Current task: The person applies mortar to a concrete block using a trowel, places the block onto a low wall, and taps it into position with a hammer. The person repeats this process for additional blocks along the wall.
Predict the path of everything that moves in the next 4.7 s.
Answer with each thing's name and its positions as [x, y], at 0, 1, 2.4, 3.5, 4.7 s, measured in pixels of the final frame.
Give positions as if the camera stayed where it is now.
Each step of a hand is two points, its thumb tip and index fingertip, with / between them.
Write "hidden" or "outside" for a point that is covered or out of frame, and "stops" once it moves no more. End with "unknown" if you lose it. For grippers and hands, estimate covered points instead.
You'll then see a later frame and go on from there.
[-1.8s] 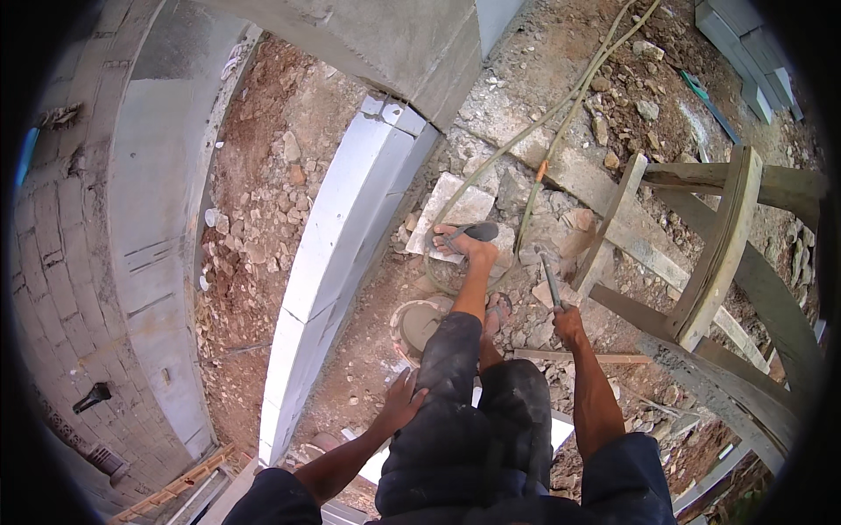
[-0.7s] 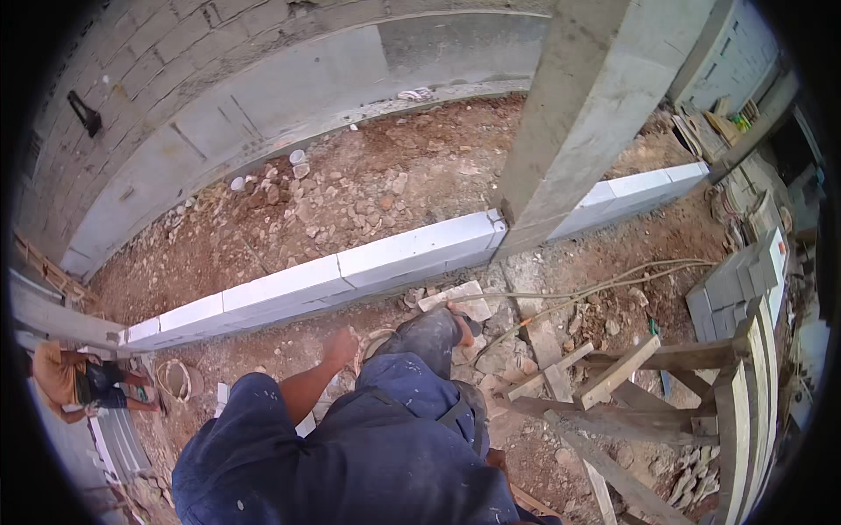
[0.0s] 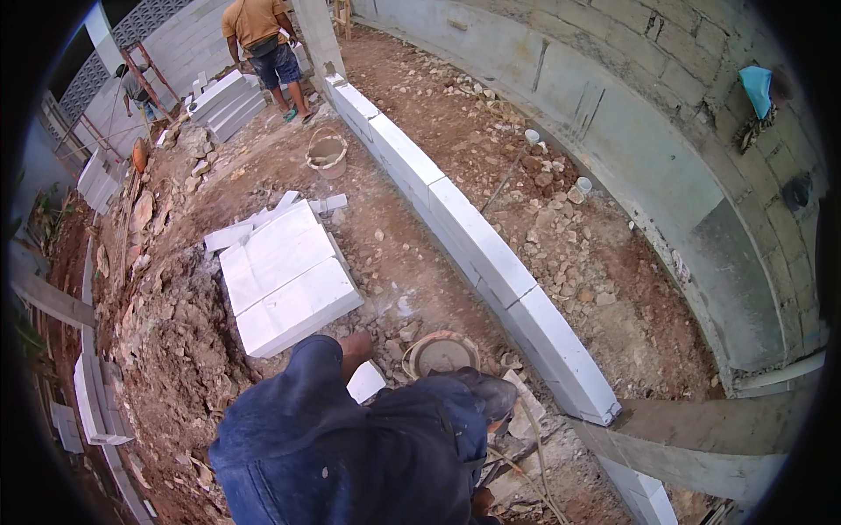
left hand: [371, 343]/[365, 342] [508, 317]/[496, 304] [642, 511]/[643, 502] outside unknown
right hand: [474, 478]/[472, 481] [368, 474]/[368, 471] outside outside unknown

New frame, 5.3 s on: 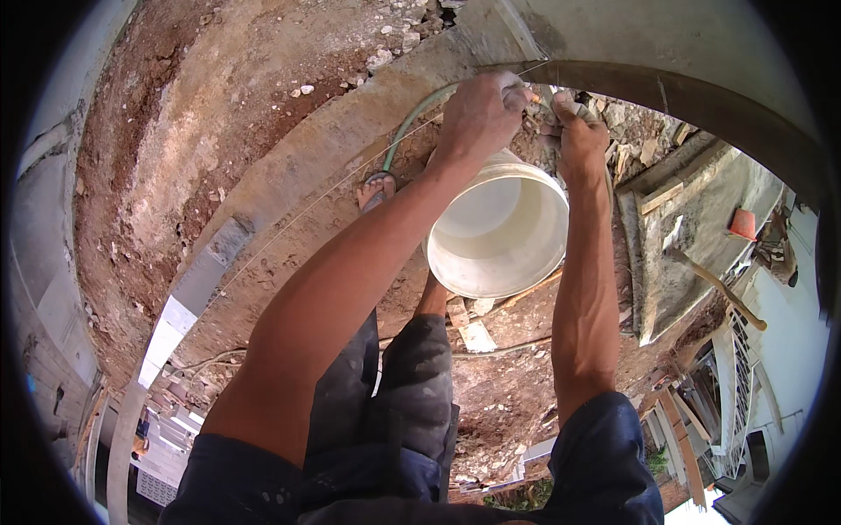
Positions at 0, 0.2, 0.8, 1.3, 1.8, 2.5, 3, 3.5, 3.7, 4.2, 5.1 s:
thin white guide string: [427, 121] [451, 109] [485, 86] [445, 115] [511, 84] [456, 81] [484, 95] [599, 115] [509, 95] [463, 151] [198, 345]
left hand: [521, 95]/[513, 91] [551, 67]/[545, 75] outside [503, 270]/[521, 257] [501, 96]/[490, 91] [612, 39]/[606, 61] [628, 54]/[611, 63] [618, 169]/[619, 148] [634, 192]/[631, 182] [629, 140]/[618, 148] [663, 29]/[669, 21]
right hand: [556, 95]/[552, 106] [534, 87]/[525, 95] [560, 103]/[551, 102] [583, 97]/[566, 90] [610, 75]/[616, 68] [706, 94]/[709, 89] [706, 102]/[708, 122] [682, 126]/[687, 160] [668, 122]/[671, 152] [665, 119]/[652, 111] [651, 104]/[655, 107]

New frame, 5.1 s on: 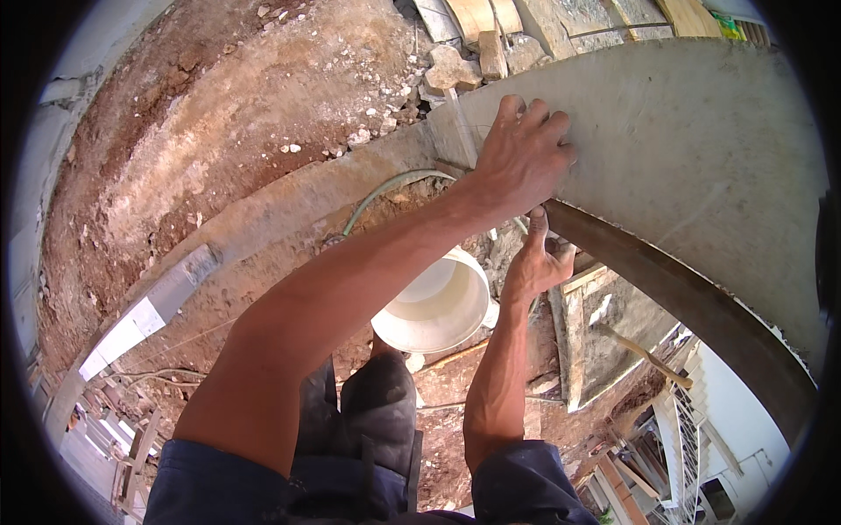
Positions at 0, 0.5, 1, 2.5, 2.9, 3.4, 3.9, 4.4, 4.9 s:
thin white guide string: [210, 329] [331, 276] [178, 377] hidden hidden hidden hidden [441, 178] [466, 177]
left hand: [554, 161]/[560, 155] [551, 190]/[556, 180] [538, 204]/[558, 197] [545, 221]/[553, 189] [541, 207]/[543, 179] [542, 203]/[540, 176] [531, 198]/[527, 168] [518, 213]/[536, 161] [555, 177]/[547, 159]
right hand: [542, 212]/[549, 213] [540, 215]/[549, 211] [543, 211]/[561, 210] [582, 203]/[567, 190] [571, 202]/[566, 184] [570, 211]/[575, 187] [554, 224]/[541, 216] [528, 229]/[530, 195] [542, 209]/[546, 206]

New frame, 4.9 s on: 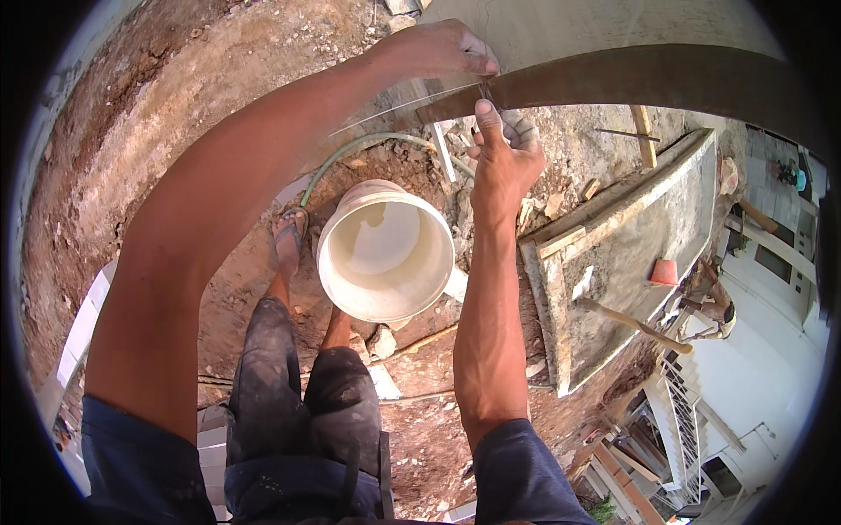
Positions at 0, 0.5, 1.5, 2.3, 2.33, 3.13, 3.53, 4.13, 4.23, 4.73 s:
thin white guide string: [414, 102] [128, 286] [157, 261] hidden hidden hidden hidden hidden hidden hidden
left hand: [504, 75]/[496, 68] [502, 86]/[509, 76] [165, 391]/[174, 394] [251, 423]/[259, 418] [243, 427]/[250, 423] [181, 438]/[186, 433] [164, 457]/[171, 454] [170, 439]/[173, 435] [164, 442]/[169, 440] [159, 450]/[166, 448]
right hand: [494, 108]/[501, 115] [498, 111]/[511, 114] [391, 329]/[400, 327] [156, 269]/[147, 222] [136, 280]/[126, 231] [79, 331]/[71, 310] [105, 362]/[93, 343] [116, 381]/[113, 365] [116, 371]/[111, 352] [106, 377]/[101, 363]

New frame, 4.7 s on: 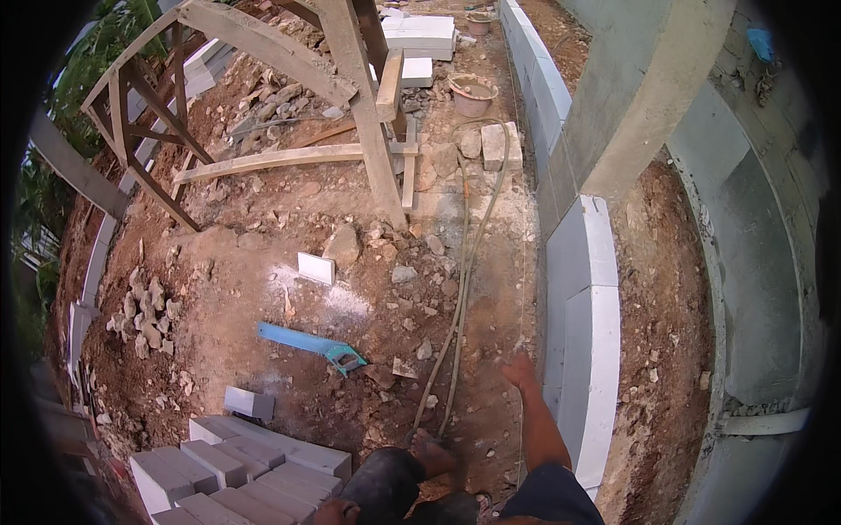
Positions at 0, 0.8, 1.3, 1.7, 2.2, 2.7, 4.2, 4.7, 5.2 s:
metal-handled hammer: hidden hidden hidden hidden hidden hidden [375, 116] [375, 116] [370, 134]
left hand: [351, 510]/[344, 508] [370, 513]/[368, 494] [340, 476]/[336, 465] [393, 458]/[388, 449] [415, 361]/[415, 355] [385, 205]/[382, 213] [436, 83]/[427, 90] [386, 103]/[384, 110] [364, 129]/[355, 137]
right hand: [495, 364]/[514, 353] [623, 381]/[650, 382] [601, 370]/[618, 370] [640, 313]/[643, 315] [598, 272]/[602, 289] [582, 227]/[573, 224] [552, 158]/[554, 164] [495, 86]/[496, 90] [446, 90]/[456, 90]

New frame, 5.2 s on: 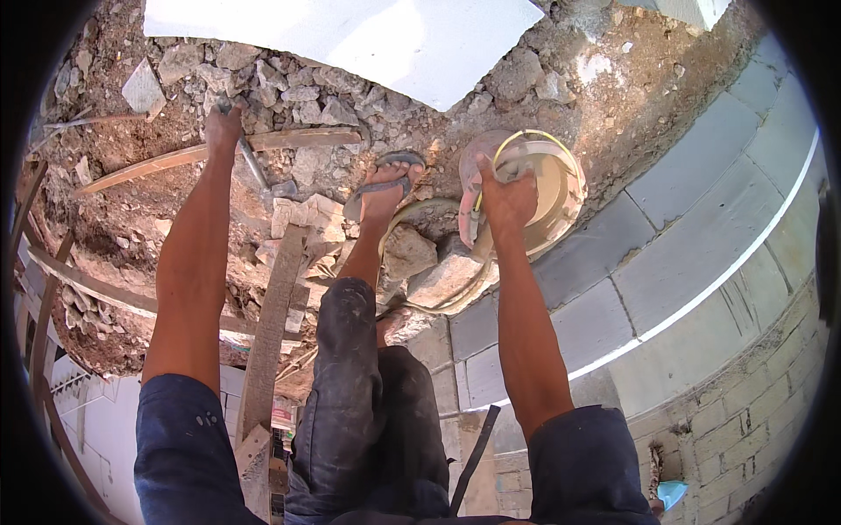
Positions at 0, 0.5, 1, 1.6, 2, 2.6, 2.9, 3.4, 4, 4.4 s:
metal-handled hammer: [248, 159] [242, 233] [239, 316] [347, 405] [520, 520] [479, 388] [404, 390] [328, 241] [348, 277] [362, 300]
pink mortar bucket with yellow handle: [528, 193] [522, 196] [631, 159] [660, 104] [659, 107] [659, 107] [659, 107] hidden hidden hidden
left hand: [244, 105]/[225, 110] [242, 237]/[242, 227] [224, 343]/[220, 325] [301, 430]/[272, 420] outside unknown
right hand: [492, 165]/[514, 175] [595, 259]/[578, 271] [721, 230]/[710, 250] [699, 152]/[682, 144] [551, 419]/[497, 412] [479, 383]/[475, 382] [408, 387]/[395, 377] [374, 191]/[365, 161] [436, 229]/[471, 217] [408, 290]/[417, 267]

